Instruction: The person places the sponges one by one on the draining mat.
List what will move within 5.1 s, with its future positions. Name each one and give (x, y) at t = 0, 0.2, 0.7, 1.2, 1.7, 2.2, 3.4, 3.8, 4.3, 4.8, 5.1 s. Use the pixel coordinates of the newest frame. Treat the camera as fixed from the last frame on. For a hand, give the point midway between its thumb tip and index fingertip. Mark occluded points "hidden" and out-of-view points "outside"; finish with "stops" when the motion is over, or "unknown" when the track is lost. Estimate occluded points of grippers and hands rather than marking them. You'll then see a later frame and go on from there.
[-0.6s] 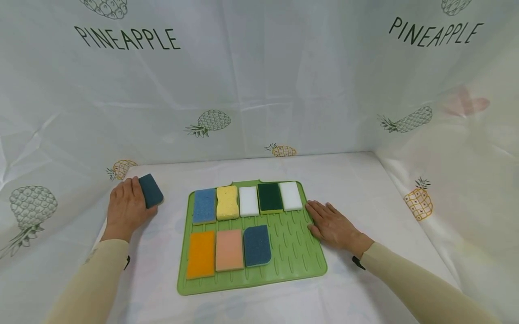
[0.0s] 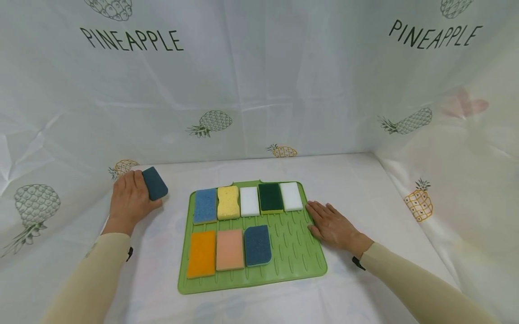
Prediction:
dark blue scouring sponge: (154, 184) (156, 181) (177, 173) (216, 178) (262, 207) (287, 231) (284, 241) stops
left hand: (145, 187) (147, 184) (169, 176) (212, 182) (260, 210) (287, 235) (284, 244) (282, 244) (281, 245) (278, 233) (243, 203)

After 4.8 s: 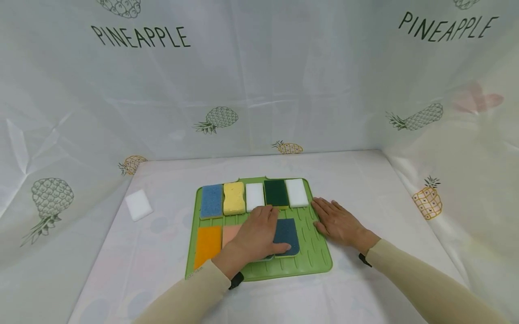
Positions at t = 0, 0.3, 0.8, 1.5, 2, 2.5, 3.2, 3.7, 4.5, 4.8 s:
white foam sponge: (139, 204) (139, 204) (139, 204) (139, 204) (140, 202) (141, 202) (140, 202) (142, 201) (185, 182) (215, 182)
left hand: (284, 229) (249, 199) (178, 188) (134, 204) (127, 200) (128, 202) (131, 205) (131, 205) (177, 182) (210, 181)

